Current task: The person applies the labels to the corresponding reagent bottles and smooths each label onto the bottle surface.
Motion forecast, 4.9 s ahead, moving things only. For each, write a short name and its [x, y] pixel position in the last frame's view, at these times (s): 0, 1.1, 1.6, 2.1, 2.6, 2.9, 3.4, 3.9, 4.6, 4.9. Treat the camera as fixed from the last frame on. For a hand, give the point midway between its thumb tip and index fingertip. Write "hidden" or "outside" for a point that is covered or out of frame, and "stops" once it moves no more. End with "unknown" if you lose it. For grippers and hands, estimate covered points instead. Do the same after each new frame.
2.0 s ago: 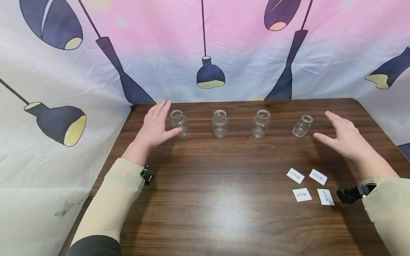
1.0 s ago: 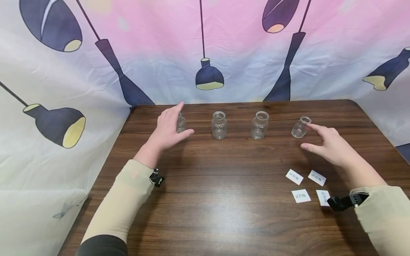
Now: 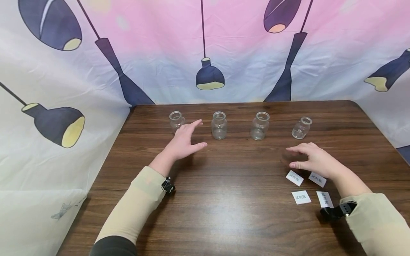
white printed label: [295, 178] [290, 175] [289, 174] [288, 171] [287, 170] [287, 169] [282, 163] [269, 158] [254, 152] [248, 149]
left hand: [199, 131] [200, 138] [201, 139] [200, 139] [200, 139] [200, 139] [203, 140] [207, 144] [216, 148] [219, 150]
right hand: [284, 157] [275, 168] [282, 174] [281, 171] [283, 171] [282, 170] [276, 164] [264, 158] [249, 152] [242, 150]

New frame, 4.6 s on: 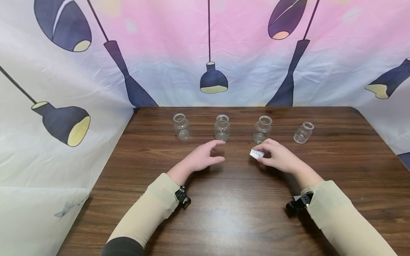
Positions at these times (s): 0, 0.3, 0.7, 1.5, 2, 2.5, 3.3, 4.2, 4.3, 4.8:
white printed label: [257, 154] [250, 152] [244, 152] [235, 151] [234, 150] [233, 150] [227, 149] stops
right hand: [252, 155] [245, 153] [239, 153] [230, 152] [228, 151] [227, 151] [222, 152] [222, 150] [223, 150] [226, 149]

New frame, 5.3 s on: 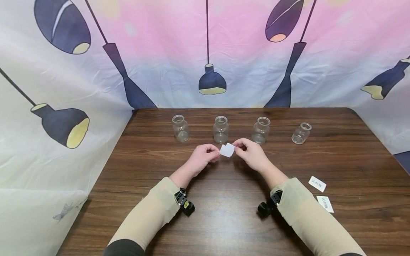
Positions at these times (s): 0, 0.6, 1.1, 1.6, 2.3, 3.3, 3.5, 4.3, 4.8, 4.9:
blank white label backing paper: [224, 151] [221, 152] [217, 155] [211, 160] [200, 159] [192, 163] stops
left hand: [215, 154] [210, 155] [206, 158] [199, 161] [189, 161] [178, 164] [178, 162] [195, 151] [213, 149] [215, 149]

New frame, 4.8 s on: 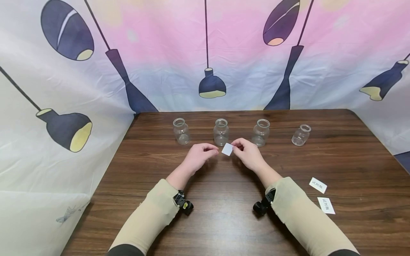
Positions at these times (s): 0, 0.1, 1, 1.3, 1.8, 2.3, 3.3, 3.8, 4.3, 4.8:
white printed label: [227, 149] [227, 149] [222, 147] [218, 148] [210, 149] [200, 148] [184, 144] [182, 141] stops
left hand: [213, 151] [215, 151] [216, 148] [211, 149] [201, 148] [190, 147] [176, 143] [173, 140] stops
right hand: [227, 146] [227, 147] [218, 152] [215, 153] [212, 149] [199, 146] [183, 143] [181, 140] stops

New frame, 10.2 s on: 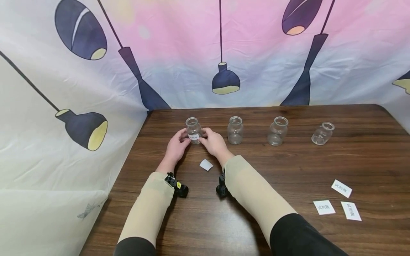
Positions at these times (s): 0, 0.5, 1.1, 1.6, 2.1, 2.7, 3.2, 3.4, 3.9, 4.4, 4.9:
left hand: [184, 133] [182, 131] [180, 133] [179, 135] [193, 142] [208, 144] [216, 146] [217, 147] [219, 150] stops
right hand: [195, 133] [194, 131] [197, 134] [203, 141] [215, 149] [233, 151] [256, 154] [266, 155] [287, 166] [307, 177] [315, 189]

